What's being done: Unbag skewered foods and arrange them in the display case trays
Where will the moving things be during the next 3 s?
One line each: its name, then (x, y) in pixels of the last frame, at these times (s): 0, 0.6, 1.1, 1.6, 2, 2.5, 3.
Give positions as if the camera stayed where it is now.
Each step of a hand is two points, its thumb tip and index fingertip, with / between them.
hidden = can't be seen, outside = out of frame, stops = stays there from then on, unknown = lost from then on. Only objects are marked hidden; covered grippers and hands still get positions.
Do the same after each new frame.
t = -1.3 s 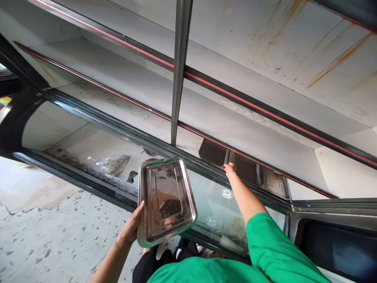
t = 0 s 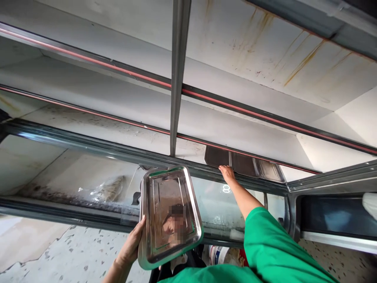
stainless steel tray: (170, 215) (170, 214) (174, 207) (203, 170) (193, 153) (191, 152) (189, 153)
stainless steel tray: hidden hidden hidden (160, 208) (148, 230) (142, 230) (141, 226)
left hand: (149, 218)/(156, 215) (150, 214)/(156, 212) (152, 207)/(161, 210) (139, 210)/(153, 212) (124, 229)/(136, 227) (116, 239)/(124, 236) (117, 239)/(125, 235)
right hand: (219, 168)/(218, 169) (220, 169)/(216, 164) (199, 210)/(203, 216) (219, 175)/(221, 180) (207, 150)/(208, 153) (203, 147)/(202, 151) (188, 159)/(189, 153)

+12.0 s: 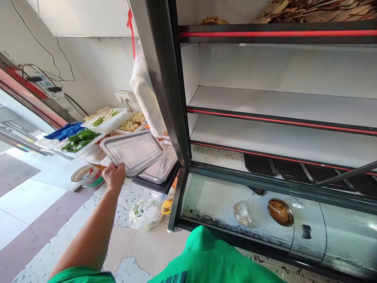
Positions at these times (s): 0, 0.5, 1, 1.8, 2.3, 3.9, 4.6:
stainless steel tray: (133, 152) (128, 157) (188, 223) (209, 164) (213, 160) (231, 159) (232, 158)
left hand: (122, 164)/(118, 171) (109, 172)/(103, 182) (175, 255)/(173, 255) (206, 174)/(205, 177) (216, 168)/(215, 171) (206, 157)/(208, 160) (214, 165)/(210, 158)

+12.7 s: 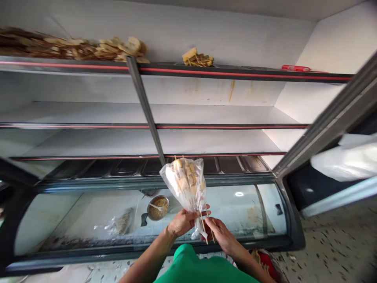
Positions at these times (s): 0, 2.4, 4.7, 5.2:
clear bag of yellow skewered food: (186, 186) hidden outside outside

